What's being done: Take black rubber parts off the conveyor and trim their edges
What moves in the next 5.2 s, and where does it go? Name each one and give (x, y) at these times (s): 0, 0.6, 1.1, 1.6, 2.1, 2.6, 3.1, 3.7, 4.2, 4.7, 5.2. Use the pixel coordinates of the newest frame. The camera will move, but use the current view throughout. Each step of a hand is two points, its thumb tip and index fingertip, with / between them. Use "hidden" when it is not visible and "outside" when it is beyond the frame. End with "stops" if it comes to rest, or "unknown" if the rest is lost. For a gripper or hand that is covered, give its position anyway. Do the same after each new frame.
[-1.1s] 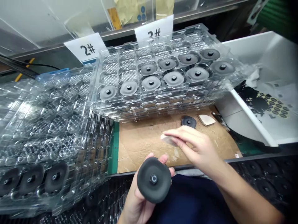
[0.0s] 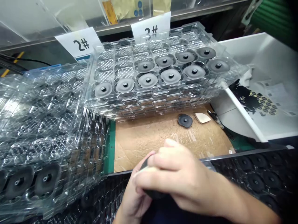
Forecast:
black rubber disc part: hidden (147, 163) (140, 154) (141, 154) (147, 166) (150, 162) (153, 159) (147, 127) (154, 127) (150, 145) (145, 173)
cream wedge sponge: (141, 171) (144, 162) (168, 151) (164, 156) (158, 163) (163, 156) (165, 152) (160, 128) (172, 130) (168, 136) (162, 141)
right hand: (159, 180)/(144, 185) (172, 172)/(155, 167) (169, 148)/(163, 148) (145, 171)/(132, 167) (163, 170)/(150, 167) (155, 171)/(144, 175) (166, 149)/(160, 148) (164, 126)/(157, 125) (173, 130)/(167, 126) (150, 156)/(137, 148) (166, 141)/(157, 139)

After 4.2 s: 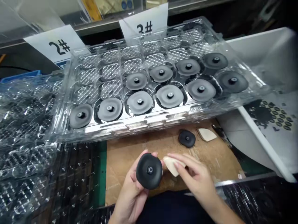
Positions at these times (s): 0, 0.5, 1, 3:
black rubber disc part: (149, 170) (144, 211) outside outside
cream wedge sponge: (173, 166) (167, 169) (161, 173) (165, 163)
right hand: (174, 165)/(167, 158) outside (166, 194)/(153, 189) outside

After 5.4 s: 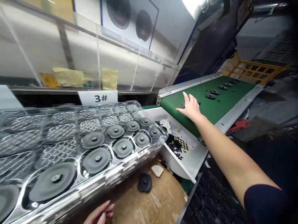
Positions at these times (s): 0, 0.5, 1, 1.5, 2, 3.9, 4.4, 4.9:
black rubber disc part: (184, 106) outside outside hidden hidden hidden hidden hidden
right hand: (177, 105)/(183, 94) (152, 222)/(147, 195) outside outside unknown

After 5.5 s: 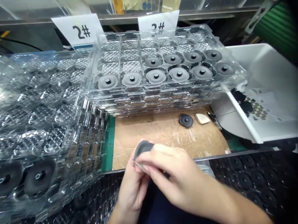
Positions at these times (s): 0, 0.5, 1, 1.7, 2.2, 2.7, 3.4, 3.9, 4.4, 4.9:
black rubber disc part: (144, 151) (154, 168) (153, 165) (156, 162) (173, 156) (167, 144) (157, 116) (151, 127) (136, 137) (126, 152)
cream wedge sponge: (142, 167) (148, 164) (161, 155) (173, 155) (176, 143) (158, 128) (180, 125) (154, 134) (141, 127) hidden
left hand: (142, 156)/(144, 141) (155, 163)/(152, 145) (156, 161)/(152, 142) (143, 170)/(152, 143) (167, 157)/(170, 138) (162, 132)/(167, 128) (152, 121)/(155, 108) (156, 130)/(152, 117) (130, 139)/(140, 125) (117, 159)/(132, 137)
right hand: (148, 168)/(135, 165) (160, 168)/(145, 164) (173, 160)/(159, 163) (173, 151)/(168, 148) (180, 144)/(168, 147) (170, 132)/(155, 137) (181, 122)/(177, 117) (154, 135)/(143, 132) (152, 132)/(140, 129) (160, 146)/(155, 145)

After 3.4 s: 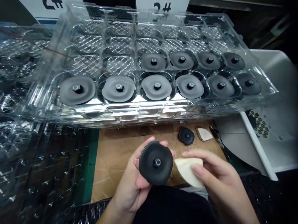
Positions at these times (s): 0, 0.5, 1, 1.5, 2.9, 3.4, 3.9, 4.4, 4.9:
black rubber disc part: (156, 162) (146, 179) (119, 208) outside outside outside outside outside outside
cream wedge sponge: (189, 170) (151, 204) (129, 183) hidden hidden outside outside (159, 195) hidden
left hand: (149, 182)/(153, 141) (154, 192)/(148, 155) (105, 223)/(128, 171) outside/(114, 195) outside/(180, 202) outside/(174, 201) outside outside outside/(141, 206)
right hand: (189, 163)/(184, 154) (151, 203)/(132, 200) (147, 197)/(126, 189) (156, 179)/(149, 175) unknown

